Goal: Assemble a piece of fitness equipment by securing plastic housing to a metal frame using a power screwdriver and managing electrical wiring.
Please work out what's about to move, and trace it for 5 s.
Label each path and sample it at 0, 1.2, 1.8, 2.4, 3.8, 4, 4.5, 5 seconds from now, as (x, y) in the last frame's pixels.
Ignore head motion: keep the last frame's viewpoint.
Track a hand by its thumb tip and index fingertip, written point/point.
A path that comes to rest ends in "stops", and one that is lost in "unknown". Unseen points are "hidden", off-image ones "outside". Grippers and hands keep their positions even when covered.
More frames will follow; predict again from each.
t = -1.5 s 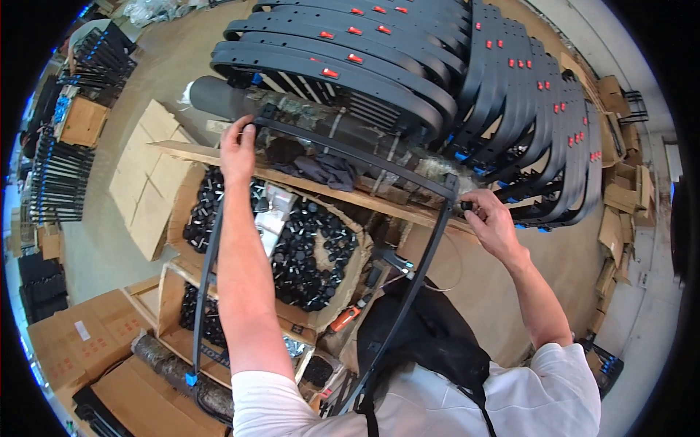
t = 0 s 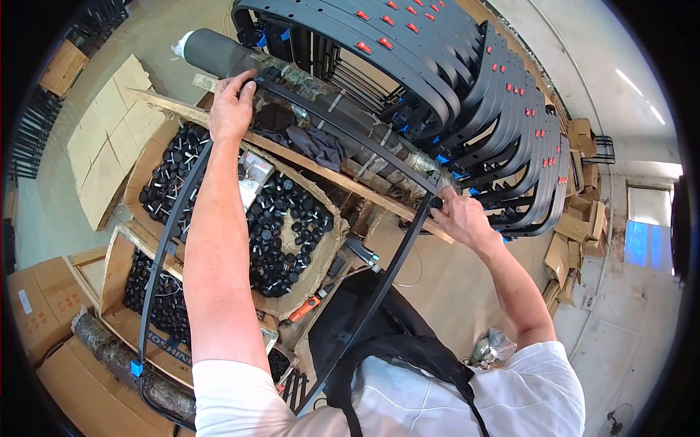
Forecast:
black threaded knob: hidden hidden hidden hidden hidden (183, 189) (278, 330) (268, 363)
left hand: (250, 83)/(251, 72) (248, 85)/(247, 72) (261, 87)/(233, 71) (258, 70)/(222, 55) (207, 194)/(202, 194) (191, 187)/(187, 188) (282, 327)/(272, 318) (273, 367)/(267, 354)
right hand: (434, 211)/(445, 197) (456, 216)/(461, 210) (428, 209)/(437, 199) (426, 206)/(440, 202) (358, 206)/(373, 200) (273, 204)/(279, 194) (212, 162)/(211, 158) (163, 260)/(149, 259)

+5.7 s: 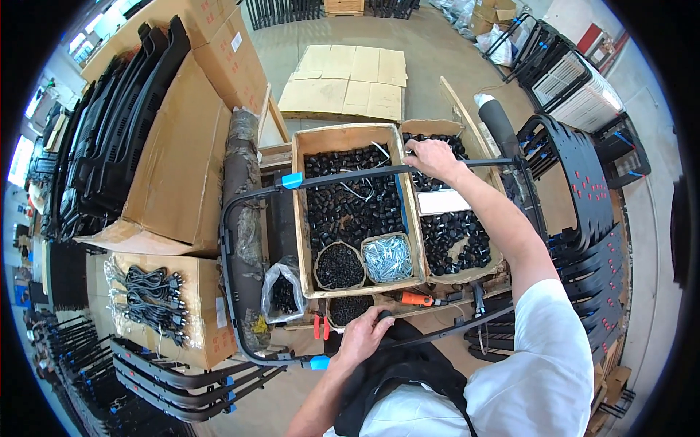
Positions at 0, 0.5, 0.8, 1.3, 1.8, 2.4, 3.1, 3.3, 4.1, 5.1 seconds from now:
black threaded knob: (385, 316) (406, 329) (430, 335) (449, 335) (452, 324) (452, 322) (453, 330) stops
left hand: (391, 320)/(386, 308) (412, 333)/(405, 320) (433, 342)/(427, 328) (448, 346)/(460, 333) (450, 336)/(457, 326) (459, 336)/(458, 325) (453, 336)/(456, 316) (450, 345)/(454, 326) stops
right hand: (406, 159)/(414, 151) (401, 151)/(414, 149) (395, 142)/(407, 143) (400, 147)/(404, 140) (407, 151)/(425, 143) (405, 150)/(422, 144) (411, 149)/(420, 141) (408, 153)/(422, 145) (412, 149)/(425, 142) (407, 153)/(418, 145)

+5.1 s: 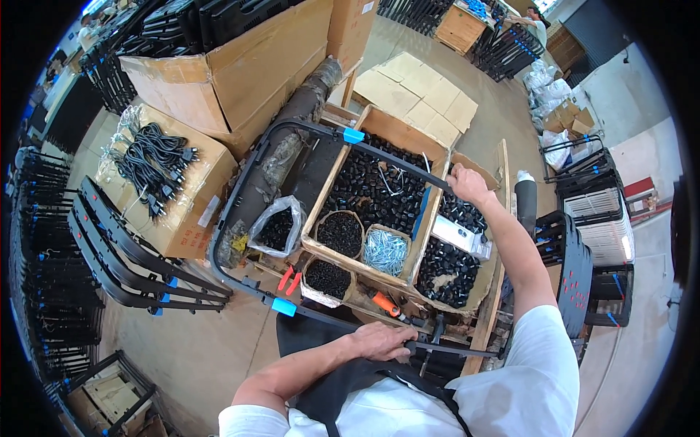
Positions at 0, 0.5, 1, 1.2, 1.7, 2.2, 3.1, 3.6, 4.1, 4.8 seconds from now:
right hand: (448, 174)/(459, 175) (445, 175)/(460, 177) (466, 203)/(471, 193) (459, 193)/(464, 184) (464, 183)/(463, 175) (463, 183)/(464, 181) (461, 184)/(462, 183) (458, 182)/(457, 180) (463, 187)/(464, 184) (454, 188)/(455, 184)

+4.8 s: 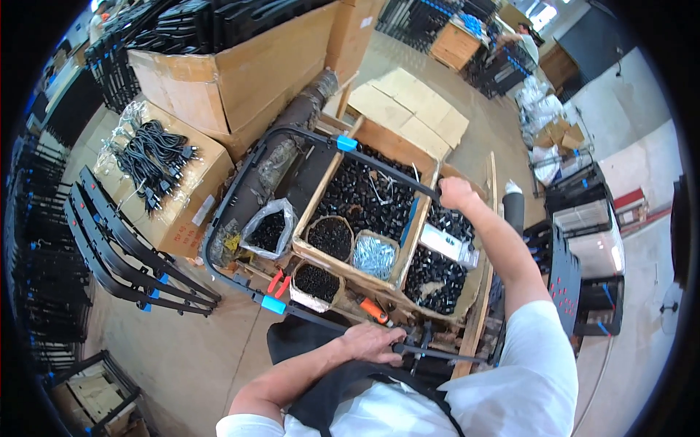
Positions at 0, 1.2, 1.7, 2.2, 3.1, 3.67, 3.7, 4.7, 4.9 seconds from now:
black power cord: hidden hidden (155, 176) (70, 119) (278, 274) (290, 277) (291, 274) (328, 305) (327, 325)
left hand: (396, 358)/(400, 337) (299, 251)/(306, 227) (157, 169)/(156, 179) (77, 116)/(75, 124) (274, 290)/(274, 287) (279, 291)/(286, 294) (279, 292)/(286, 295) (328, 301)/(326, 320) (332, 318)/(323, 336)
right hand: (444, 198)/(446, 194) (403, 334)/(404, 325) (406, 333)/(421, 341) (419, 349)/(423, 345) (415, 362)/(416, 361) (399, 346)/(406, 340) (394, 344)/(402, 338) (403, 259)/(395, 258) (432, 272)/(428, 268)

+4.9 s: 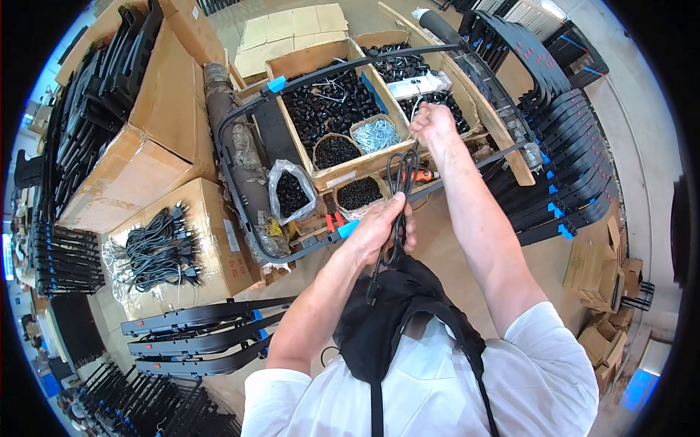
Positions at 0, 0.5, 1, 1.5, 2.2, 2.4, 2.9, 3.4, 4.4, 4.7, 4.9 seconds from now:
black power cord: (398, 208) (410, 216) (436, 239) (440, 263) (376, 268) (372, 272) (355, 284) (341, 280) (330, 281) (333, 279) (333, 277)
left hand: (398, 193)/(405, 213) (396, 260)/(384, 264) (373, 235)/(349, 210) (395, 267)/(398, 249) (323, 267)/(330, 255) (313, 274)/(330, 256) (318, 272)/(334, 266) (322, 269)/(331, 271) (310, 269)/(315, 274) (309, 264)/(320, 261) (308, 265)/(319, 263)
right hand: (428, 105)/(422, 104) (452, 92)/(442, 96) (447, 231)/(451, 255) (436, 253)/(449, 266) (382, 260)/(399, 273) (380, 261)/(396, 274) (363, 282)/(378, 289) (351, 275)/(363, 284) (340, 278)/(351, 289) stops

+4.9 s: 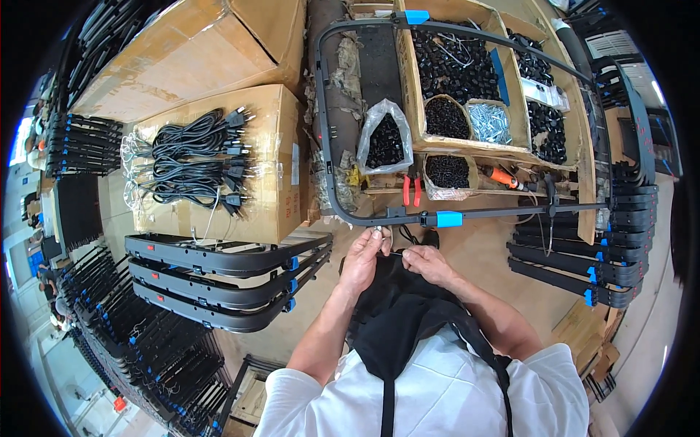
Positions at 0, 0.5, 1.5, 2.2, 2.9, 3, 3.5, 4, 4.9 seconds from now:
black power cord: (396, 252) (393, 254) (396, 255) (396, 252) (396, 251) (394, 244) (383, 230) (372, 201) (367, 188)
left hand: (378, 233)/(389, 234) (376, 233)/(387, 235) (378, 239)/(383, 236) (377, 235)/(382, 233) (383, 230)/(393, 233) (384, 229)/(393, 233) (385, 246)/(394, 245) (375, 249)/(380, 242) (379, 225)/(385, 226)
right hand: (405, 254)/(409, 268) (402, 256)/(407, 270) (403, 256)/(407, 272) (409, 251)/(412, 269) (403, 255)/(410, 248) (403, 235)/(408, 231) (377, 187)/(378, 193) (374, 102)/(369, 112) (386, 127)/(385, 126)

